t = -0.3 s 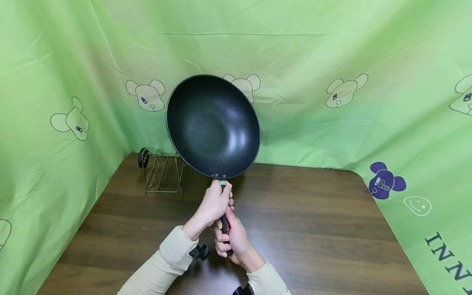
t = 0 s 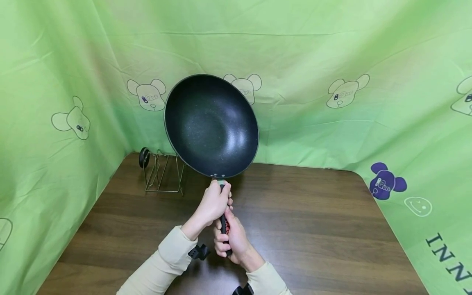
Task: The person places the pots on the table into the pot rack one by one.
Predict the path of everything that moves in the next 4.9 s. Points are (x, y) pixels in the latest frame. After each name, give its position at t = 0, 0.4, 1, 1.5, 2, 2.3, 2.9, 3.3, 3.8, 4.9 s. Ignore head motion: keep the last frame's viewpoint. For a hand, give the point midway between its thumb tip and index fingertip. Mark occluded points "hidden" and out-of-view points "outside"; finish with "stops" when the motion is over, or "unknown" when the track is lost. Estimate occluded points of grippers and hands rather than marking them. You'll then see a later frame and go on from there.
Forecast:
black wok with handle: (212, 129) (210, 128) (205, 128) (202, 128) (201, 127) (200, 126) (196, 125) (191, 125) (185, 125) (169, 126)
left hand: (242, 187) (241, 187) (237, 185) (235, 185) (234, 185) (234, 185) (231, 185) (228, 185) (224, 185) (215, 187)
right hand: (237, 219) (235, 219) (232, 218) (230, 217) (229, 217) (229, 216) (226, 217) (223, 216) (220, 217) (213, 219)

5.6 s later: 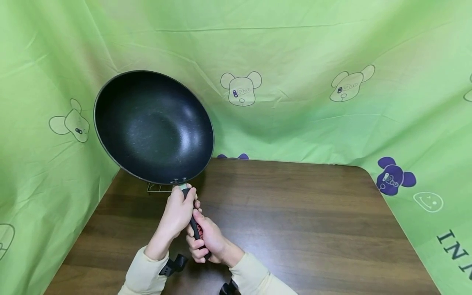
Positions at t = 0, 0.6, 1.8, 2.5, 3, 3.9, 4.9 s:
black wok with handle: (155, 129) (147, 127) (136, 126) (129, 124) (126, 121) (121, 120) (126, 125)
left hand: (207, 190) (202, 188) (195, 187) (187, 187) (185, 187) (177, 188) (175, 192)
right hand: (207, 224) (203, 222) (200, 219) (194, 218) (193, 217) (188, 220) (185, 221)

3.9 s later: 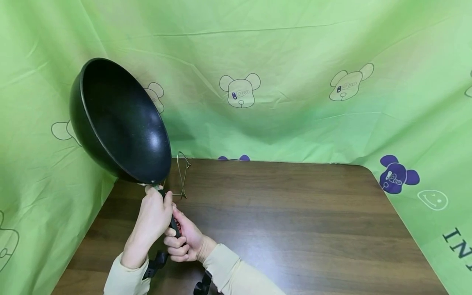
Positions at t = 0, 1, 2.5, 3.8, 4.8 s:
black wok with handle: (122, 125) (127, 129) (149, 133) (167, 145) (175, 151)
left hand: (177, 191) (176, 195) (184, 197) (195, 204) (197, 206)
right hand: (189, 222) (186, 223) (191, 227) (196, 229) (195, 229)

